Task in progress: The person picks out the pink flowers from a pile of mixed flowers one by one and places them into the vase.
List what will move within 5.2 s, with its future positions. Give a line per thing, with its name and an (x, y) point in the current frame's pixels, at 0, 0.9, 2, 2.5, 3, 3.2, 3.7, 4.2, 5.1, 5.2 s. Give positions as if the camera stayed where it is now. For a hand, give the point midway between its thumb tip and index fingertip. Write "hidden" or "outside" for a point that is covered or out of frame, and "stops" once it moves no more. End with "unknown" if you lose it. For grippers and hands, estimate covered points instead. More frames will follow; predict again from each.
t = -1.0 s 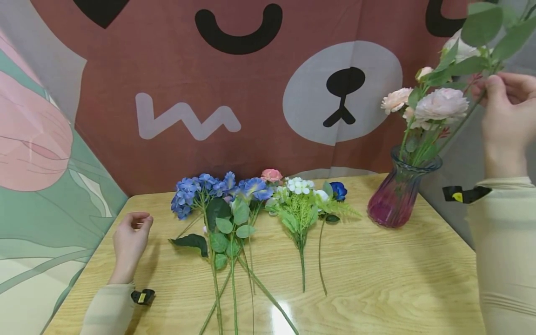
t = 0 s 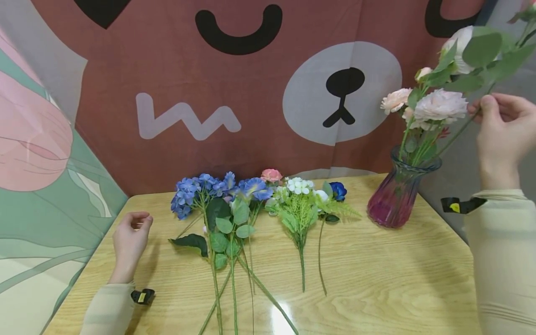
pink rose stem with green leaves: (498, 74) (496, 86) (487, 102) (485, 105) (485, 105) (485, 105) (489, 109) (495, 116) (496, 137) (496, 139)
left hand: (149, 216) (150, 215) (156, 208) (156, 207) (156, 207) (156, 207) (159, 205) (158, 204) (159, 202) (160, 200)
right hand: (491, 95) (481, 110) (468, 127) (465, 130) (465, 130) (466, 130) (468, 131) (473, 138) (472, 147) (472, 148)

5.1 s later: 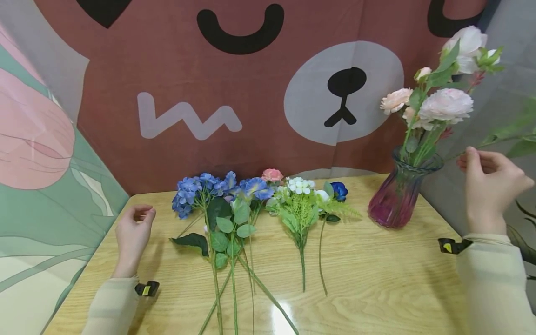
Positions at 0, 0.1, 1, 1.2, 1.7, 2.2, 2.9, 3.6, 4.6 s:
left hand: (153, 209) (154, 207) (177, 190) (186, 187) (210, 182) (228, 182) (256, 190) (272, 195) (266, 197)
right hand: (475, 148) (476, 148) (450, 158) (441, 159) (411, 158) (377, 160) (350, 163) (345, 161) (331, 167)

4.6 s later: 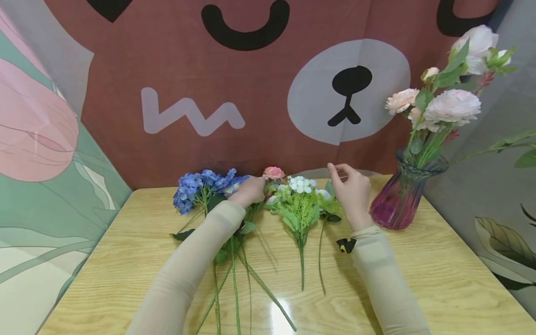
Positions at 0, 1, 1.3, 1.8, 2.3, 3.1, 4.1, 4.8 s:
pink peony stem with two blooms and a bud: (260, 207) (261, 204) (263, 201) (266, 195) (270, 192) (280, 183) (284, 169) (287, 158)
left hand: (267, 195) (267, 198) (267, 195) (269, 189) (277, 179) (286, 156) (276, 132) (263, 115)
right hand: (333, 167) (334, 167) (334, 168) (337, 166) (338, 166) (339, 166) (342, 165) (344, 164)

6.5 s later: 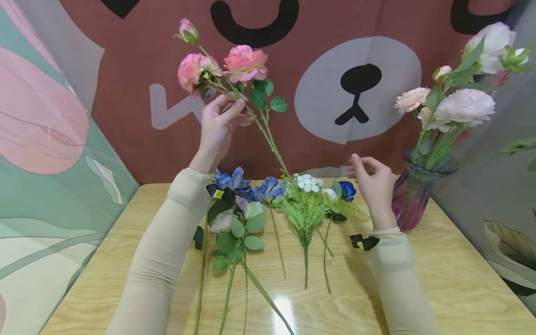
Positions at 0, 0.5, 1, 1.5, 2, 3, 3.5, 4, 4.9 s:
pink peony stem with two blooms and a bud: (275, 151) (279, 159) (285, 164) (292, 168) (297, 165) (300, 163) (309, 151) (322, 142) (352, 119)
left hand: (245, 99) (257, 101) (271, 106) (281, 115) (283, 120) (280, 125) (274, 133) (264, 151) (241, 164)
right hand: (354, 158) (334, 151) (320, 148) (308, 152) (301, 157) (302, 158) (312, 148) (326, 138) (356, 113)

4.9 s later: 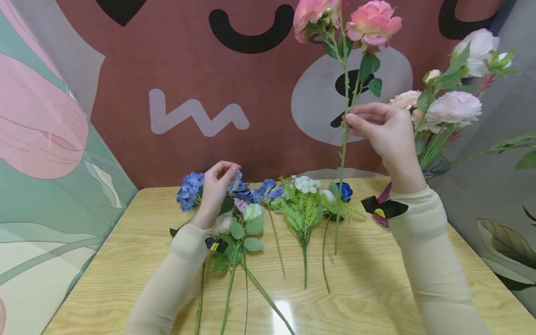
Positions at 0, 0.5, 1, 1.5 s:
pink peony stem with two blooms and a bud: (347, 121) (360, 110) (378, 99) (401, 81)
left hand: (240, 166) (224, 169) (214, 177) (208, 185)
right hand: (351, 114) (366, 104) (385, 93) (407, 78)

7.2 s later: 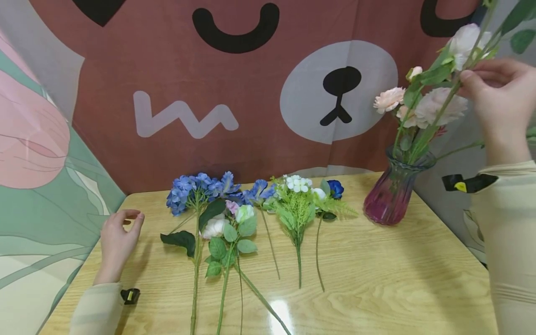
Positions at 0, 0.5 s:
pink peony stem with two blooms and a bud: (460, 79) (450, 91)
right hand: (472, 70) (455, 84)

